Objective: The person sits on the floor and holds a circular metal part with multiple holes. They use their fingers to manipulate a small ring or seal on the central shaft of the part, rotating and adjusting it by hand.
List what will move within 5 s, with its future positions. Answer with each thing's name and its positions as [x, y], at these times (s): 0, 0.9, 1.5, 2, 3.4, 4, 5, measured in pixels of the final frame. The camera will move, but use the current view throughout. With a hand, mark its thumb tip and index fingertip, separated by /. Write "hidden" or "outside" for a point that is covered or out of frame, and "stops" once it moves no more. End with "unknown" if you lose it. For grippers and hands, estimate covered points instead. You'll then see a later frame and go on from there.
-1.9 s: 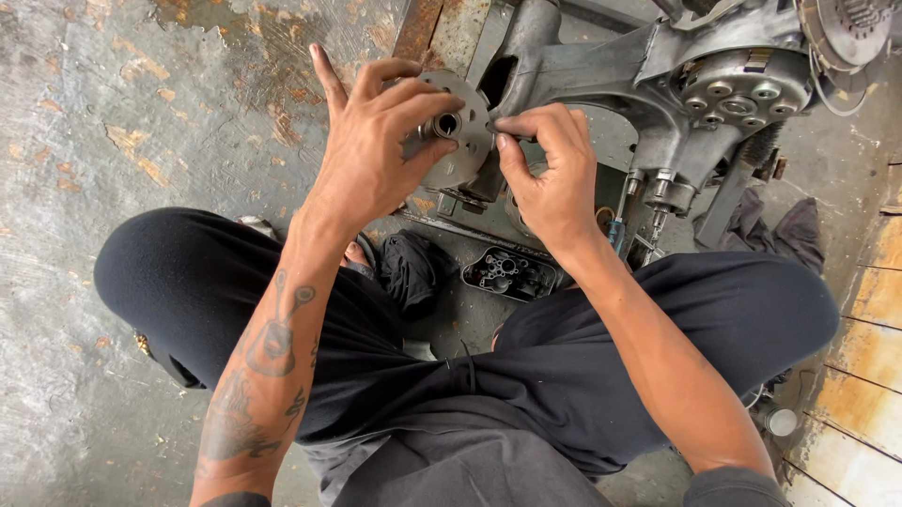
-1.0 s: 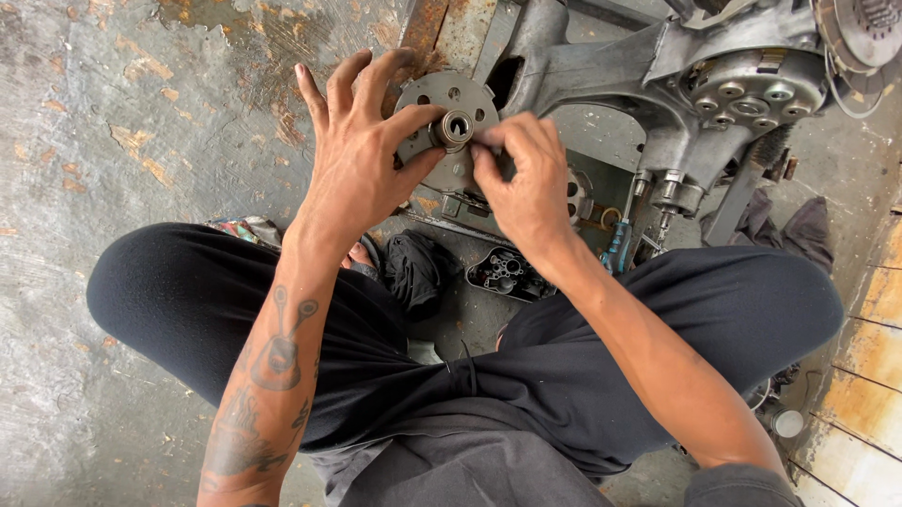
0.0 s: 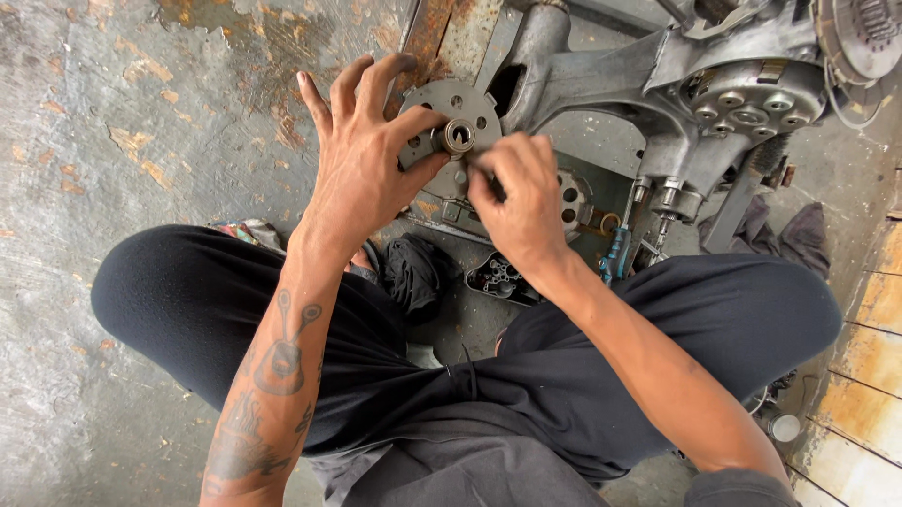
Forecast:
small thin dark strip: [472, 162] [511, 144] [487, 153] [472, 172] [470, 175] [520, 138] [492, 155]
left hand: [445, 156]/[439, 128] [481, 162]/[447, 134] [445, 162]/[443, 129] [445, 160]/[445, 128] [452, 163]/[452, 132] [485, 181]/[458, 123] [475, 169]/[468, 131]
right hand: [472, 168]/[479, 168] [512, 148]/[507, 143] [487, 160]/[491, 155] [475, 175]/[471, 171] [469, 181]/[473, 178] [532, 143]/[526, 135] [491, 156]/[488, 152]

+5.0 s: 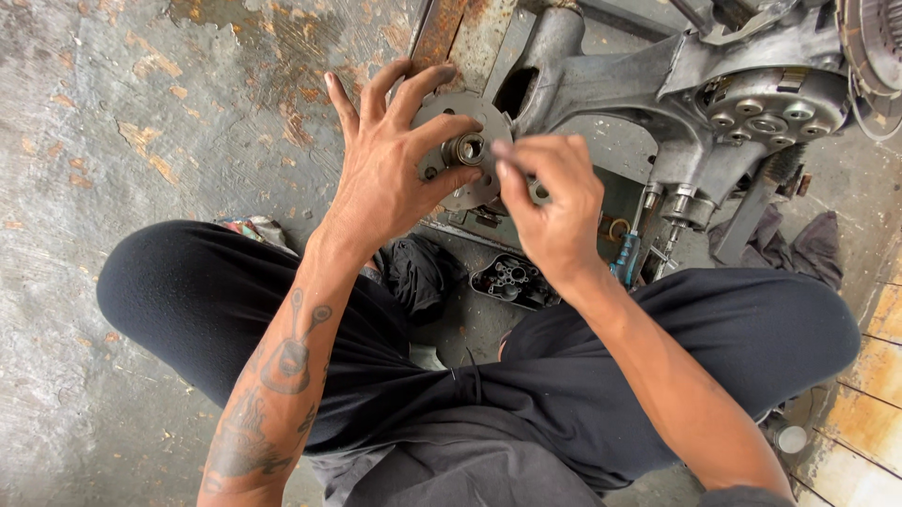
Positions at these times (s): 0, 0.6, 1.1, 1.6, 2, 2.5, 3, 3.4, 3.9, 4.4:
small thin dark strip: [502, 156] [490, 158] [499, 149] [497, 172] [519, 144] [496, 150] [506, 150] [514, 150] [525, 151] [512, 156]
left hand: [483, 171]/[477, 131] [484, 164]/[478, 124] [479, 170]/[472, 132] [479, 172]/[488, 116] [498, 169]/[458, 140] [475, 181]/[470, 137] [476, 178]/[468, 141] [460, 174]/[468, 139] [473, 182]/[489, 125] [488, 164]/[463, 129]
right hand: [500, 158]/[498, 153] [489, 157]/[486, 150] [506, 149]/[498, 144] [506, 171]/[492, 179] [533, 149]/[522, 142] [498, 156]/[493, 150] [493, 172]/[492, 169] [468, 193]/[476, 209] [536, 151]/[525, 148] [519, 160]/[513, 158]

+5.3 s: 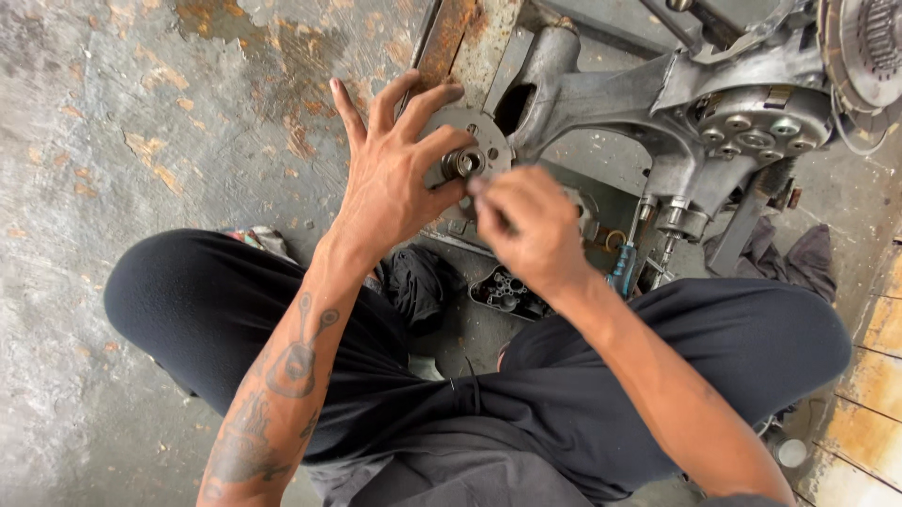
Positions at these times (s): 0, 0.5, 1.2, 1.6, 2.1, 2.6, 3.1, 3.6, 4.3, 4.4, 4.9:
small thin dark strip: hidden hidden [522, 164] [506, 164] [475, 200] [470, 206] [523, 153] [498, 168] [485, 172] [506, 147] [487, 173]
left hand: [476, 179]/[472, 145] [484, 175]/[471, 140] [490, 194]/[467, 158] [482, 183]/[461, 145] [480, 178]/[470, 148] [475, 177]/[465, 149] [479, 191]/[492, 132] [472, 178]/[473, 146] [486, 179]/[468, 147] [482, 189]/[473, 146] [488, 187]/[472, 151]
right hand: [482, 190]/[477, 196] [486, 182]/[478, 179] [530, 167]/[519, 162] [514, 168]/[504, 162] [483, 192]/[476, 196] [476, 198]/[468, 202] [534, 160]/[523, 151] [509, 165]/[498, 164] [483, 172]/[489, 166] [511, 144]/[505, 139] [494, 174]/[486, 163]

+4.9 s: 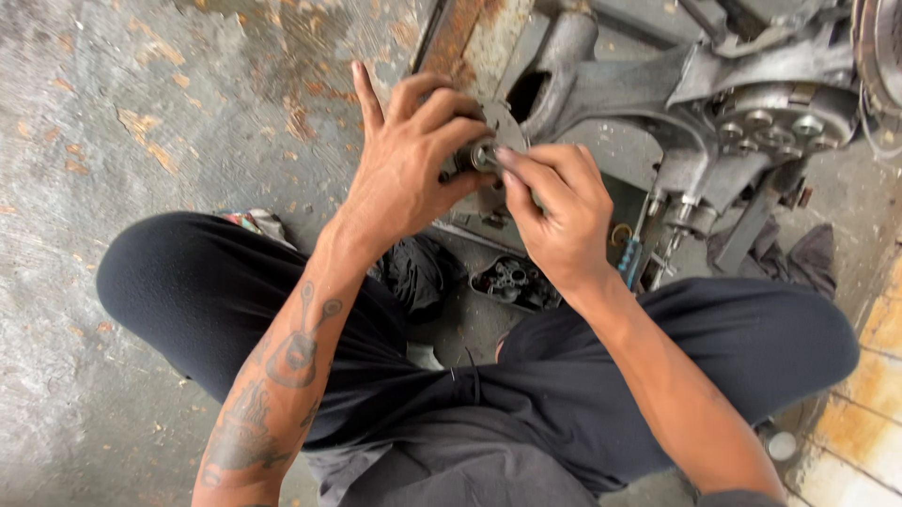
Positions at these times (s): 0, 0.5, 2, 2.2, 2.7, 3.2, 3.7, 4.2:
small thin dark strip: [502, 163] hidden [493, 143] [502, 159] [488, 172] [529, 150] [518, 136] [514, 125]
left hand: [501, 178]/[486, 140] [491, 187]/[501, 122] [491, 168]/[479, 121] stops
right hand: [508, 165]/[501, 153] [507, 196]/[496, 187] [499, 145]/[489, 127] [504, 163]/[494, 152] [502, 169]/[487, 160] [526, 155]/[529, 136] [514, 147]/[515, 105] [509, 135]/[518, 127]

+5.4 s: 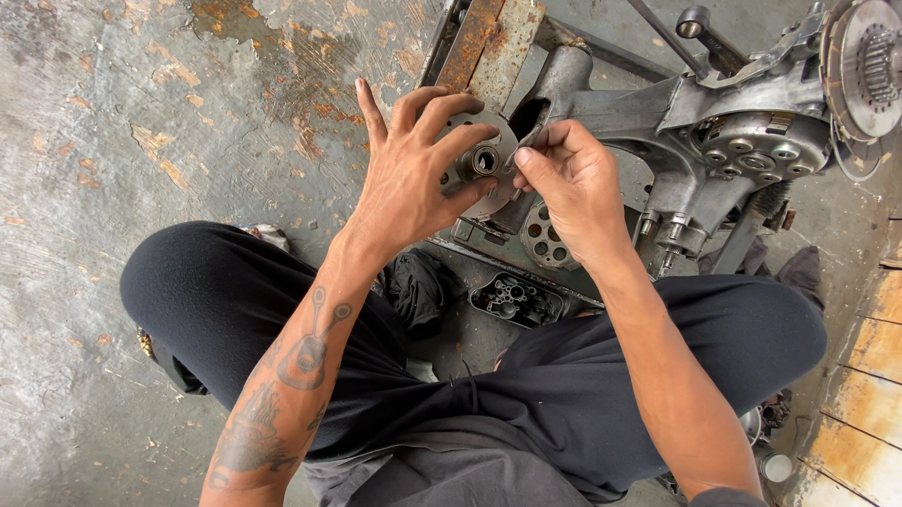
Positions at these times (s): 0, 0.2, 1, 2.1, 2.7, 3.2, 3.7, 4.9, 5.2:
small thin dark strip: [524, 148] [521, 151] [510, 163] [501, 163] [498, 154] [505, 161] [508, 164] [514, 146] [508, 145]
left hand: [502, 181]/[496, 135] [504, 174]/[490, 163] [504, 161]/[496, 154] [482, 188]/[471, 146] stops
right hand: [520, 153]/[526, 151] [517, 160]/[523, 152] [515, 176]/[514, 154] [509, 146]/[501, 153] [510, 138]/[500, 149] [517, 158]/[507, 157] [511, 166]/[504, 154] [514, 150]/[512, 146] [514, 146]/[507, 142]

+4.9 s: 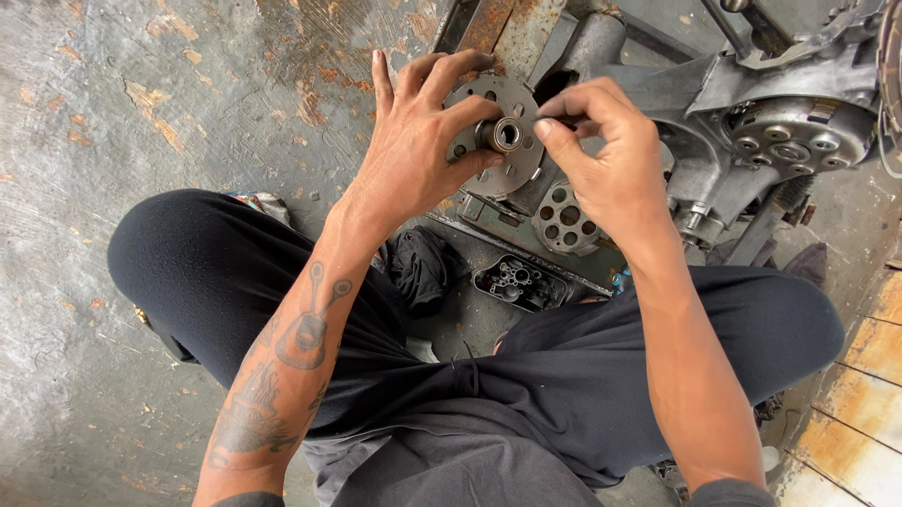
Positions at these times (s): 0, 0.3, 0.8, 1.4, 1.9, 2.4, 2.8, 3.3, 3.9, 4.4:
small thin dark strip: [543, 120] [535, 119] [527, 118] [525, 118] [523, 117] [522, 119] [523, 117] [524, 119] [537, 130] [531, 146]
left hand: [504, 164]/[497, 118] [507, 164]/[497, 120] [502, 163]/[495, 121] [502, 162]/[496, 120] [503, 164]/[497, 120] [506, 164]/[497, 120] [503, 162]/[496, 120] [502, 162]/[494, 122] [509, 174]/[500, 117] [517, 145]/[521, 143]
right hand: [543, 125]/[540, 119] [541, 120]/[533, 116] [535, 118]/[527, 116] [533, 118]/[525, 116] [532, 119]/[522, 116] [532, 121]/[527, 119] [532, 120]/[526, 120] [533, 123]/[525, 122] [539, 135]/[540, 124] [538, 149]/[547, 142]

